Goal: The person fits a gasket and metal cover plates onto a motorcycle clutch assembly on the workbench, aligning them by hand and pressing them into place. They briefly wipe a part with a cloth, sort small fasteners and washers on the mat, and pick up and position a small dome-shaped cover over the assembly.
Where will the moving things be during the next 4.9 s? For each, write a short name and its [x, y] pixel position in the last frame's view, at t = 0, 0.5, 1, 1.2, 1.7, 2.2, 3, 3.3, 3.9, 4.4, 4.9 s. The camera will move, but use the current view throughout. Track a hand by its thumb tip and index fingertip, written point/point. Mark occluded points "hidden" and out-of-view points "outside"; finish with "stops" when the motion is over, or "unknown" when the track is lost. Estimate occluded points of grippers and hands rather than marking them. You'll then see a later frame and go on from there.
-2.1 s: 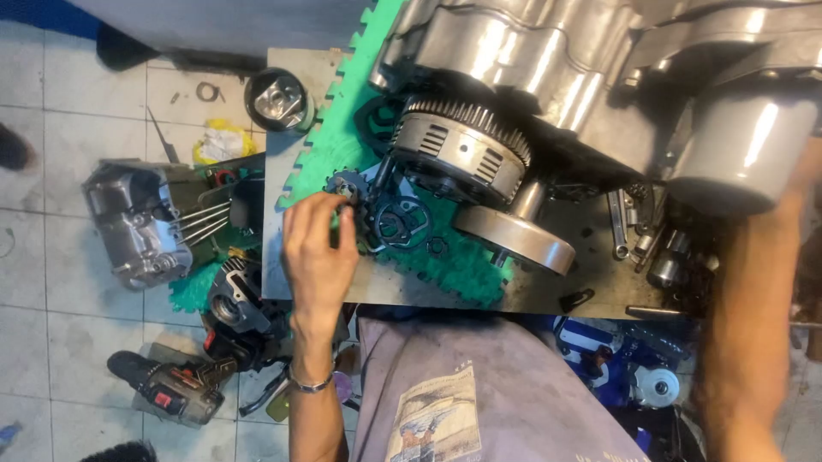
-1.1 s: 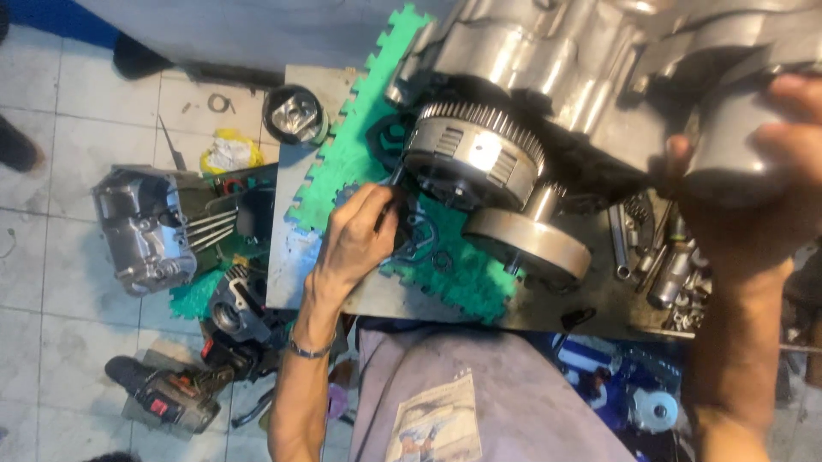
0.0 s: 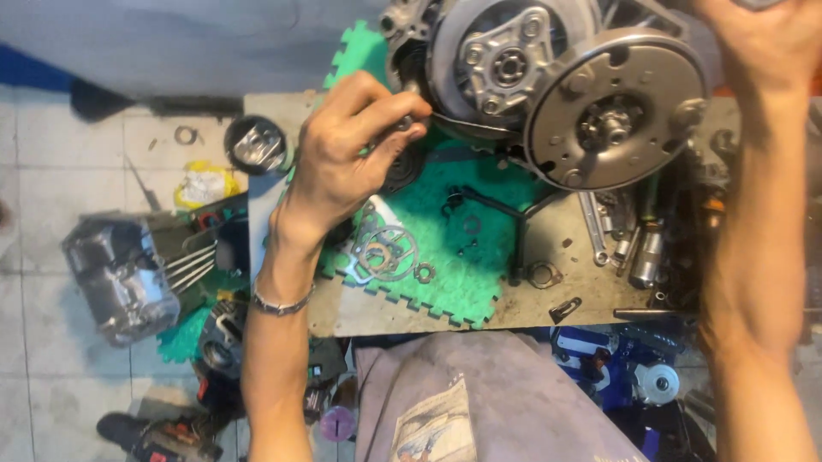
black Y-shaped socket wrench: [520, 216] [520, 216] [520, 216] [520, 216] [520, 216] [520, 216] [520, 216] [520, 216] [520, 216] [503, 213] [519, 208]
left hand: [419, 131]/[418, 106] [429, 105]/[424, 90] [461, 97]/[452, 53] [509, 104]/outside [521, 102]/[495, 9] [552, 126]/[521, 60] [602, 137]/[633, 79] [604, 142]/[655, 82] [345, 288]/[336, 271] [367, 251]/[358, 236] [376, 252]/[373, 236]

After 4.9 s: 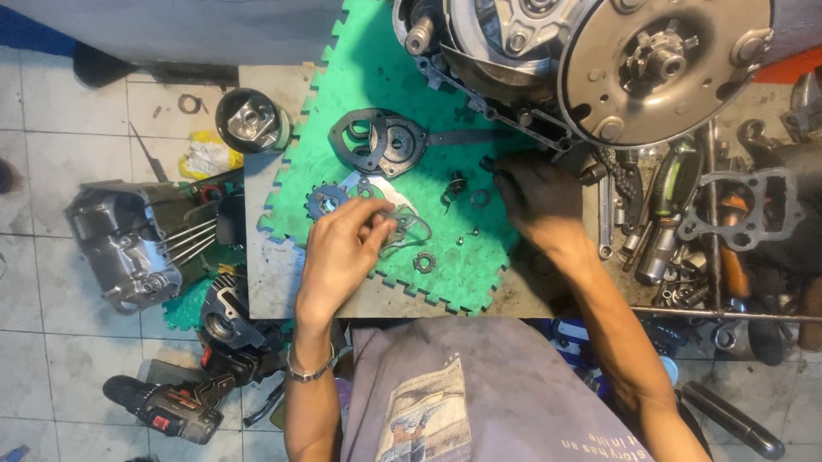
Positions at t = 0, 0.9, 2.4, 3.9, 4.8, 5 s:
dark triangular gasket: [360, 140] [360, 140] [360, 140] [363, 207] [499, 215] [566, 159]
thin metal ring: [401, 228] [520, 200] [683, 172] [625, 180] hidden hidden
black Y-shaped socket wrench: [539, 184] [546, 210] stops
left hand: [391, 224]/[388, 209] [491, 209]/[480, 164] [358, 171]/[355, 160] [358, 205]/[347, 175] [544, 185]/[574, 169] [669, 112]/[688, 89]
right hand: [497, 186]/[497, 169] [563, 197]/[574, 177] [695, 172]/[716, 153] [589, 203]/[598, 194] outside outside

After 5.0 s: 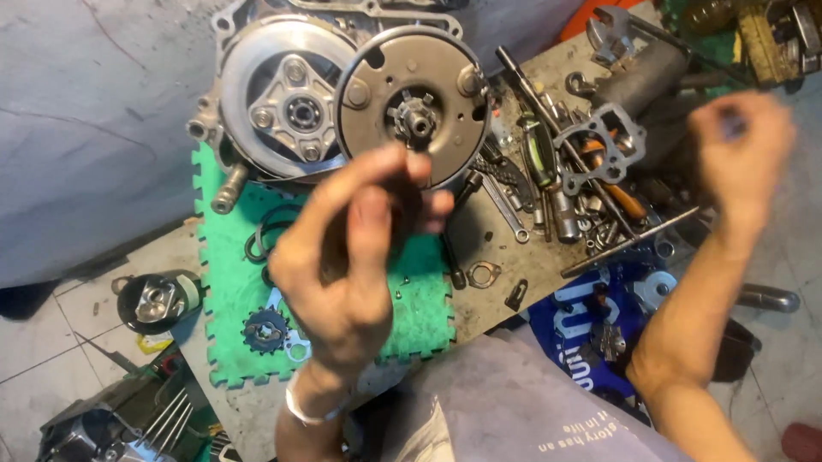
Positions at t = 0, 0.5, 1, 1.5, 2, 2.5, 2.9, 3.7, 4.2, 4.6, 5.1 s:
dark triangular gasket: [375, 225] [324, 177] [319, 190] [339, 233] [359, 256] [316, 276] [340, 244] [288, 251] [370, 199] [448, 159] [430, 159]
dark gray cloth: [687, 144] [522, 119] [492, 184] [461, 135] [429, 211] [413, 187] [410, 209] [404, 214] [599, 203] [534, 181] [490, 165]
left hand: [369, 197]/[394, 158] [296, 138]/[324, 152] [298, 163]/[317, 175] [336, 228]/[341, 250] [377, 266]/[367, 271] [272, 235]/[287, 287] [339, 234]/[325, 228] [240, 219]/[243, 229] [417, 191]/[410, 178] [439, 155]/[438, 126] [434, 170]/[413, 150]
right hand: [708, 128]/[721, 120] [587, 73]/[602, 43] [484, 189]/[543, 130] [441, 139]/[462, 127] [419, 255]/[447, 215] [432, 204]/[403, 172] [383, 227]/[352, 186] [427, 237]/[402, 204] [605, 261]/[629, 205] [509, 166]/[534, 158] [450, 160]/[486, 72]

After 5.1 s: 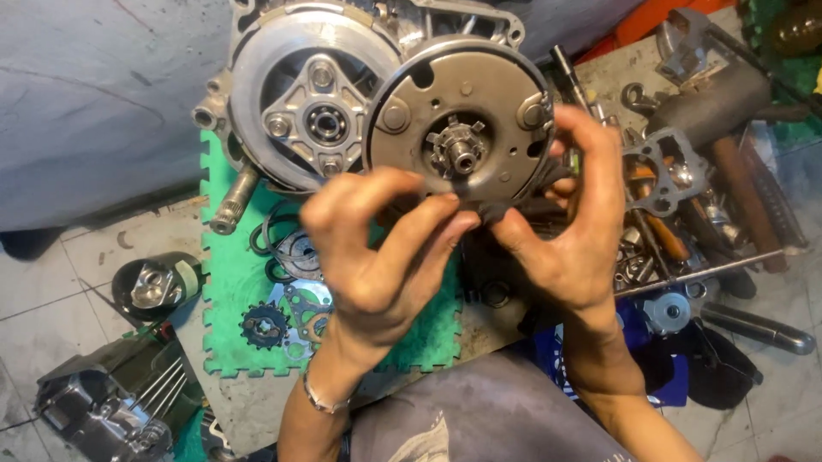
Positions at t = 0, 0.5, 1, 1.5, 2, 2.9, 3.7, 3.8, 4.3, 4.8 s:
dark triangular gasket: [469, 205] [466, 221] [462, 219] [465, 225] [499, 186] [519, 168] [522, 172] [529, 206] [482, 209] [491, 209]
dark gray cloth: [533, 212] [531, 219] [516, 221] [562, 251] [580, 225] [544, 220] [570, 217] [568, 231] [551, 240] [519, 216]
left hand: [471, 222]/[452, 199] [462, 189]/[433, 183] [457, 188]/[425, 167] [466, 201]/[431, 176] [495, 266]/[522, 258] [479, 198]/[431, 157] [480, 208]/[439, 170] [483, 236]/[443, 192] [462, 227]/[476, 200] [467, 236]/[480, 208]
right hand: [492, 210]/[553, 112] [516, 200]/[551, 114] [494, 208]/[531, 109] [590, 222]/[590, 187] [602, 206]/[599, 185] [508, 210]/[522, 137] [565, 199]/[554, 181] [576, 214]/[561, 198] [534, 213]/[549, 181] [513, 188]/[529, 135]

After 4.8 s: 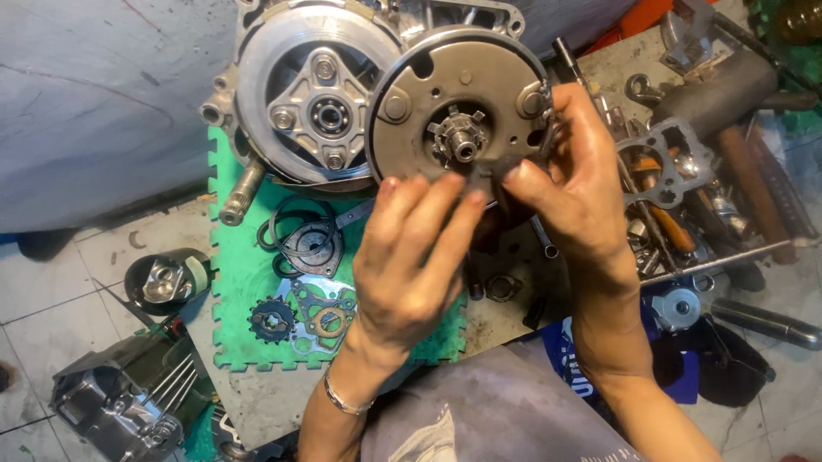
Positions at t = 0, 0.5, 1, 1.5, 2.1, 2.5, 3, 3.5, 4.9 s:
dark triangular gasket: [488, 193] [479, 236] [461, 284] [439, 281] [421, 289] [407, 262] [434, 227] [440, 235] [434, 241]
dark gray cloth: [516, 199] [553, 262] [502, 279] [476, 273] [487, 284] [499, 307] [477, 331] [479, 317] [511, 301]
left hand: [465, 221]/[476, 192] [457, 260]/[452, 235] [429, 286]/[421, 276] [418, 275]/[413, 274] [390, 257]/[386, 262] [361, 254]/[370, 262] [399, 284]/[402, 267] [409, 284]/[401, 272] [396, 278]/[394, 269]
right hand: [509, 170]/[525, 117] [520, 261]/[524, 213] [488, 296]/[490, 256] [476, 257]/[473, 243] [484, 299]/[476, 275] [511, 328]/[522, 290] [436, 291]/[429, 269] [438, 278]/[436, 264] [480, 269]/[484, 266]

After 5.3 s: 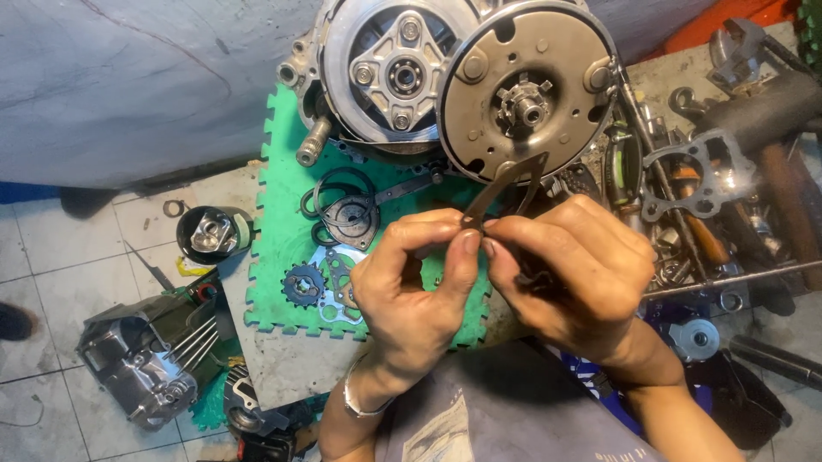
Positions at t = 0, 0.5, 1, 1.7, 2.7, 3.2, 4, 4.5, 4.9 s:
dark triangular gasket: [505, 196] [512, 209] [508, 196] [470, 204] [519, 208] [543, 170] [522, 92] stops
dark gray cloth: [537, 272] [531, 268] [532, 264] [556, 255] [550, 240] [583, 233] [585, 127] hidden hidden
left hand: [471, 240]/[451, 224] [486, 249]/[425, 202] [466, 237]/[402, 195] [435, 231]/[383, 179] [443, 234]/[453, 235] [499, 174]/[494, 155] [487, 141]/[487, 88] [518, 148]/[503, 67] [515, 149]/[502, 72]
right hand: [493, 236]/[502, 217] [506, 225]/[517, 212] [497, 227]/[505, 212] [547, 239]/[567, 249] [571, 204]/[570, 197] [582, 183]/[608, 160] [569, 73]/[566, 42] [567, 70]/[570, 45] [562, 67]/[571, 41]

